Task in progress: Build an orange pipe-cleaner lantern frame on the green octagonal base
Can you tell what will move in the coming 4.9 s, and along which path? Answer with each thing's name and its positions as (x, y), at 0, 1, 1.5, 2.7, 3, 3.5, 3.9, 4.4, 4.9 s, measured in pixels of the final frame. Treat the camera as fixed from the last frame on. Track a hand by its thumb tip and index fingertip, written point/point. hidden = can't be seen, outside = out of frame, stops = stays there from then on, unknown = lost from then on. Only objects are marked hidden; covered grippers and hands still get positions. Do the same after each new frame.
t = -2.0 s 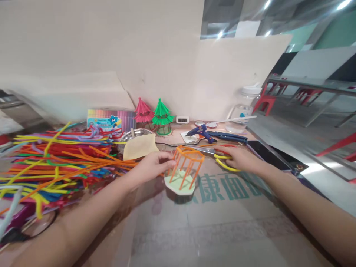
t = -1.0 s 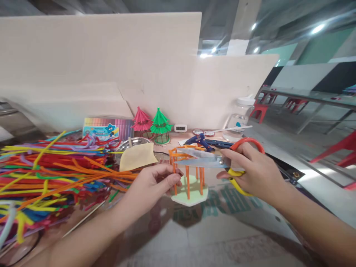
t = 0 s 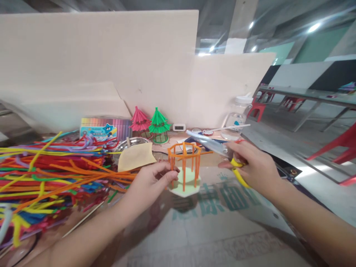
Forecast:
orange pipe-cleaner lantern frame on green octagonal base: (185, 170) (190, 182) (196, 171) (196, 176) (196, 175) (196, 175) (195, 174) (194, 177) (193, 178)
scissors with red and yellow handles: (227, 151) (212, 164) stops
left hand: (178, 172)/(178, 179) (180, 177)/(183, 182) (176, 168)/(179, 166) (182, 177)/(183, 178) (182, 177)/(184, 178) (182, 177)/(184, 177) (182, 175)/(183, 174) (181, 172)/(183, 173) (179, 172)/(180, 175)
right hand: (221, 160)/(223, 146) (206, 174)/(200, 170) (210, 175)/(205, 178) (216, 175)/(207, 174) (208, 178)/(206, 178) (207, 178)/(209, 183) (210, 173)/(207, 183) (214, 161)/(208, 177) (225, 148)/(224, 153)

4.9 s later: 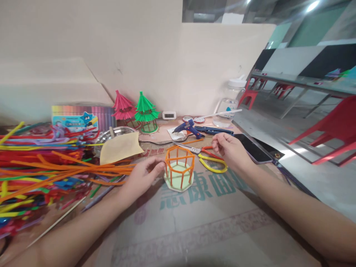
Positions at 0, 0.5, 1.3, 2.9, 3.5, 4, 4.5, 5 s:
short orange pipe cleaner: (194, 141) (194, 141) (194, 141) (194, 141) (194, 141) (192, 131) (189, 119) (183, 132)
left hand: (166, 163)/(167, 165) (168, 171)/(169, 173) (167, 170)/(168, 171) (144, 159)/(148, 157) (146, 158)/(143, 161) (164, 133)/(161, 138) (168, 130)/(166, 117) (163, 131)/(165, 129)
right hand: (214, 136)/(213, 142) (209, 143)/(208, 149) (201, 157)/(202, 162) (212, 157)/(218, 165) (209, 147)/(208, 152) (188, 141)/(186, 142) (209, 125)/(208, 126) (210, 134)/(209, 139)

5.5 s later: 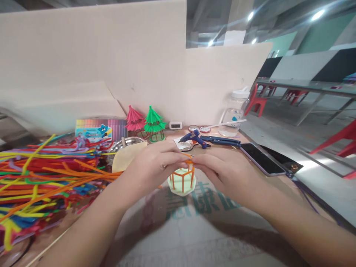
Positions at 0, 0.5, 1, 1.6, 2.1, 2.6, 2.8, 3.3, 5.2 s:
orange pipe-cleaner lantern frame on green octagonal base: (182, 177) (182, 177) (182, 177) (182, 177) (182, 177) (182, 177) (182, 177) (183, 185) (188, 182)
short orange pipe cleaner: (189, 157) (185, 140) (197, 177) (224, 162) (222, 167) (224, 153) (225, 152) (214, 147) (192, 173)
left hand: (186, 159)/(193, 161) (158, 138)/(154, 142) (160, 146)/(156, 150) (183, 157)/(186, 152) (176, 156)/(177, 165) (160, 142)/(158, 145) (169, 151)/(170, 151) (184, 170)/(185, 171) (172, 169)/(172, 169)
right hand: (197, 164)/(191, 164) (219, 140)/(215, 143) (223, 130)/(212, 128) (218, 134)/(223, 156) (214, 137)/(219, 162) (216, 144)/(209, 141) (215, 144)/(219, 146) (213, 148)/(217, 151) unknown

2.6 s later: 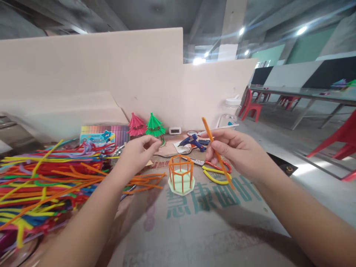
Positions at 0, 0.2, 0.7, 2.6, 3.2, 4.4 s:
orange pipe-cleaner lantern frame on green octagonal base: (181, 175) (181, 175) (183, 183) (187, 181) (188, 182) (187, 186)
short orange pipe cleaner: (217, 152) (218, 151) (209, 148) (190, 172) (191, 171) (185, 162)
left hand: (162, 145)/(159, 147) (170, 153)/(171, 153) (183, 170)/(184, 172) (173, 169)/(172, 169) (177, 166)/(173, 181) (174, 164)/(175, 158)
right hand: (209, 143)/(204, 141) (208, 143)/(212, 145) (207, 147)/(211, 150) unknown

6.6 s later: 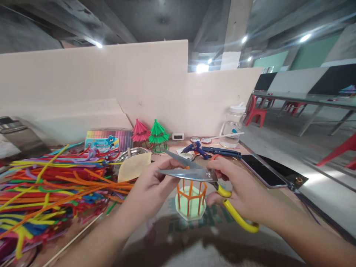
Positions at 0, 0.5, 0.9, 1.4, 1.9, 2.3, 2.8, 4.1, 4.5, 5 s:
short orange pipe cleaner: (187, 168) (188, 169) (178, 181) (157, 205) (198, 211) (200, 174) (194, 181) (195, 177) (196, 179) (192, 184)
left hand: (182, 170)/(186, 176) (182, 171)/(186, 178) (185, 172)/(188, 182) (182, 167)/(181, 166) (188, 174)/(185, 178) (196, 176)/(191, 175) (185, 186)/(185, 190) (184, 184)/(178, 193) (178, 173)/(171, 187) (184, 180)/(178, 198)

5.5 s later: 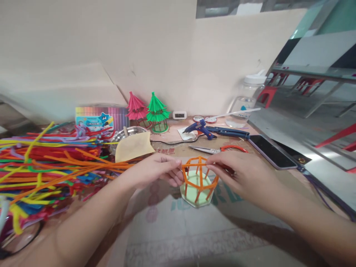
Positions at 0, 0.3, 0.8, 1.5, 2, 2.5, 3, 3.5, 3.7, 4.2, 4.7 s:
short orange pipe cleaner: (197, 165) (197, 167) (197, 167) (199, 165) (198, 168) (200, 166) (200, 168) (203, 168) stops
right hand: (213, 166)/(208, 167) (212, 169)/(207, 169) (212, 168)/(206, 169) (214, 166)/(208, 167) (211, 169)/(205, 171) (214, 167)/(208, 169) (212, 169)/(208, 171) (228, 168)/(225, 174) (229, 170)/(229, 177) (229, 172)/(231, 178) (226, 172)/(230, 178)

